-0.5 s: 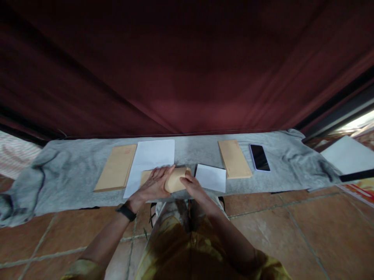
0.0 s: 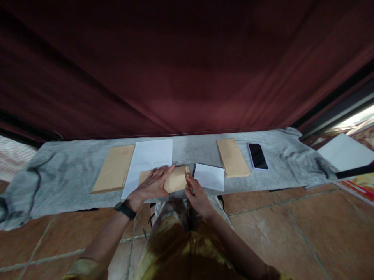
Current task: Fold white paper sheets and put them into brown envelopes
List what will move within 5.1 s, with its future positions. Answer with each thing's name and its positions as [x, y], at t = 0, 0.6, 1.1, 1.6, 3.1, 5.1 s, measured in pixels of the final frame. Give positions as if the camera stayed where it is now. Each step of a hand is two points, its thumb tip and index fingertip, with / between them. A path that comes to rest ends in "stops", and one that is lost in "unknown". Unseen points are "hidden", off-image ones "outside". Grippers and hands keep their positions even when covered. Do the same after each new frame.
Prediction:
folded white paper sheet: [209, 177] [208, 176] [207, 177] [211, 172] [202, 173] [190, 179]
right hand: [187, 189]/[185, 178] [219, 182]/[224, 181] [217, 181]/[221, 183] [222, 178]/[223, 179] [214, 175]/[213, 178] [201, 182]/[197, 186]

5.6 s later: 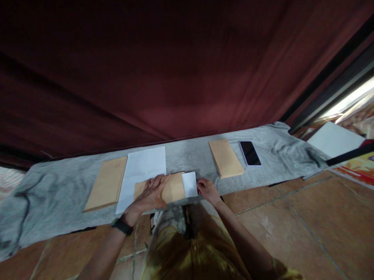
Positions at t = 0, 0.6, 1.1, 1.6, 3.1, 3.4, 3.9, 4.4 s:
right hand: [198, 184]/[195, 189] [197, 183]/[194, 185] [191, 186]/[188, 188] [187, 188]/[184, 192] [185, 191]/[185, 193] [186, 190]/[185, 194] [188, 190]/[186, 191] [187, 189]/[186, 190]

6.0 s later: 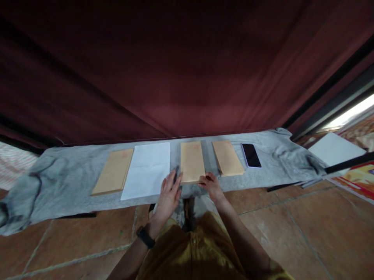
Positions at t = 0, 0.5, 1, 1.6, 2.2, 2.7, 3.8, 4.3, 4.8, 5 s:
left hand: [177, 189]/[181, 175] [186, 186]/[189, 180] [186, 186]/[188, 181] [185, 183]/[187, 181] [186, 186]/[190, 180] [198, 196]/[198, 183] [192, 197]/[189, 184] [192, 197]/[191, 183] stops
right hand: [200, 177]/[203, 178] [201, 177]/[202, 175] [200, 187]/[199, 180] [202, 180]/[201, 180] [202, 179]/[201, 179] [202, 179]/[201, 177] [200, 190]/[198, 180] [202, 190]/[200, 180] [197, 190]/[195, 181] [196, 191]/[193, 181]

